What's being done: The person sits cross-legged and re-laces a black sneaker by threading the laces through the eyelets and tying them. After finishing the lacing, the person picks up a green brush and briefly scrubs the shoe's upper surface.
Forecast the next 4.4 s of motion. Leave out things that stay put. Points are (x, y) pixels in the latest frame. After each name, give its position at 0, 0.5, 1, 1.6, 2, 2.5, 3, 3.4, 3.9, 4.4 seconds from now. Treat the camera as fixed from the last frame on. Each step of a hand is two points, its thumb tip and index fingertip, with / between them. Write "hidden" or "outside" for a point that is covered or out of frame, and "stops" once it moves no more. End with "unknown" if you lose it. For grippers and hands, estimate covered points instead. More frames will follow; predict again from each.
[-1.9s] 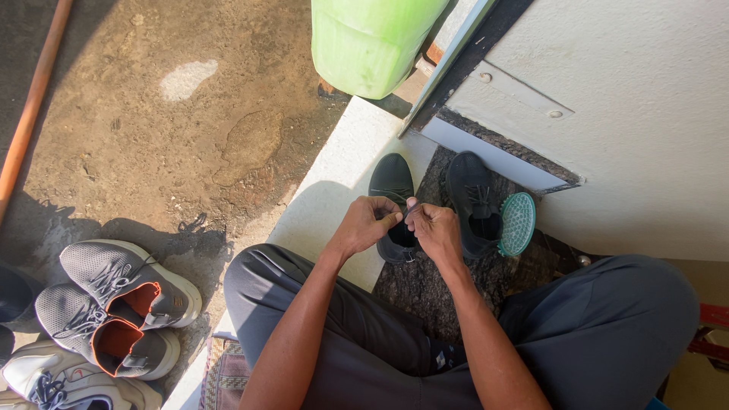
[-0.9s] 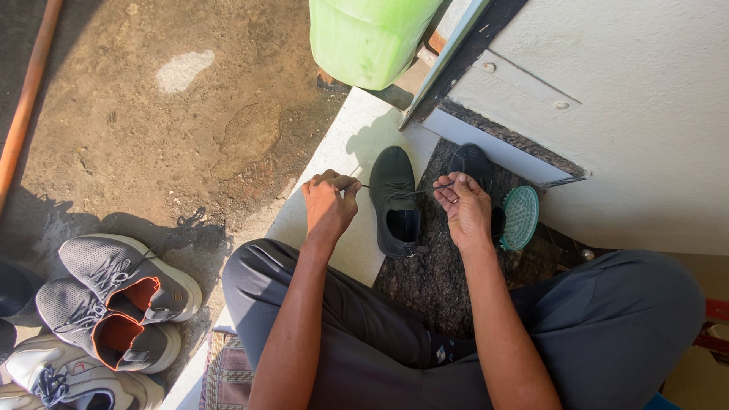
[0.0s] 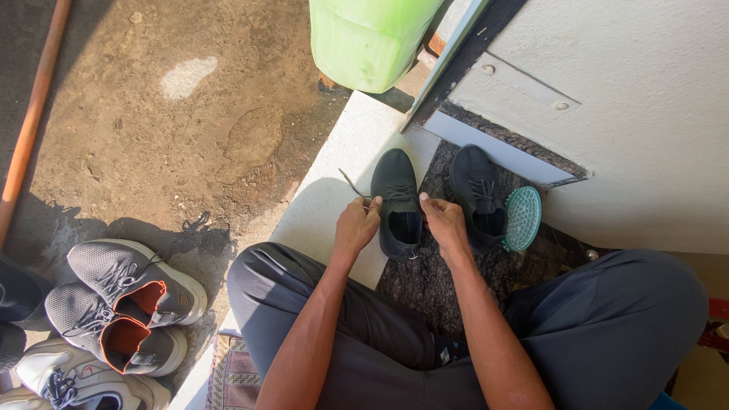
black shoelace: (398, 196) (400, 194) (400, 192) (401, 198) (399, 201) (409, 201) (412, 202) (411, 202) (400, 197) (402, 197)
left hand: (380, 195)/(371, 204) (382, 180)/(387, 183) (369, 180)/(370, 180) (380, 183)/(382, 186) (395, 190)/(393, 187) (407, 212)/(408, 199) (406, 207)/(403, 207) (405, 211)/(407, 208) (370, 195)/(370, 194) (364, 190)/(364, 190)
right hand: (421, 198)/(422, 205) (438, 183)/(431, 181) (448, 187)/(442, 186) (418, 196)/(417, 192) (405, 210)/(404, 203) (414, 201)/(414, 206) (417, 206)/(418, 198) (416, 199)/(409, 203) (447, 195)/(445, 195) (450, 197)/(445, 196)

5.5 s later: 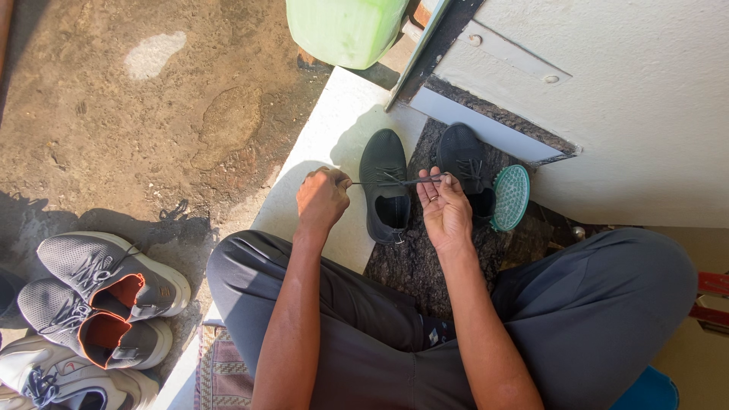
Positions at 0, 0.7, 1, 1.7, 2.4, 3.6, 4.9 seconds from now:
black sneaker: (385, 184) (385, 184) (385, 184) (385, 184) (385, 184) (385, 184) (363, 105)
black shoelace: (388, 181) (391, 182) (391, 179) (400, 184) (402, 189) (387, 192) (331, 97)
left hand: (348, 181)/(346, 182) (368, 190)/(367, 187) (386, 180)/(386, 174) (395, 198)/(398, 180) (391, 196)/(396, 189) (366, 190)/(370, 186) (330, 118)/(319, 108)
right hand: (445, 177)/(444, 178) (411, 176)/(410, 174) (394, 183)/(397, 180) (398, 190)/(397, 181) (406, 190)/(410, 180) (414, 195)/(413, 199) (432, 207)/(444, 204)

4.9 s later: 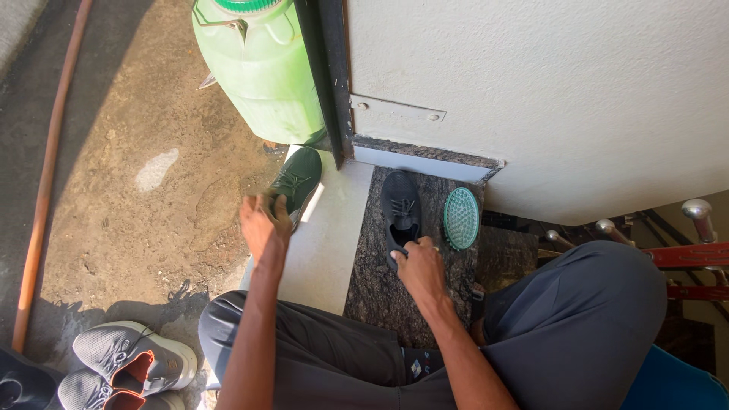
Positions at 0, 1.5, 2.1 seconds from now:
black sneaker: (401, 216) (317, 267) (322, 261)
green oval scrub brush: (460, 218) (348, 246) (344, 249)
left hand: (283, 199)/(275, 193) (321, 249)/(323, 261) (294, 237)/(323, 243)
right hand: (393, 255)/(406, 250) (346, 265)/(363, 225) (345, 269)/(358, 227)

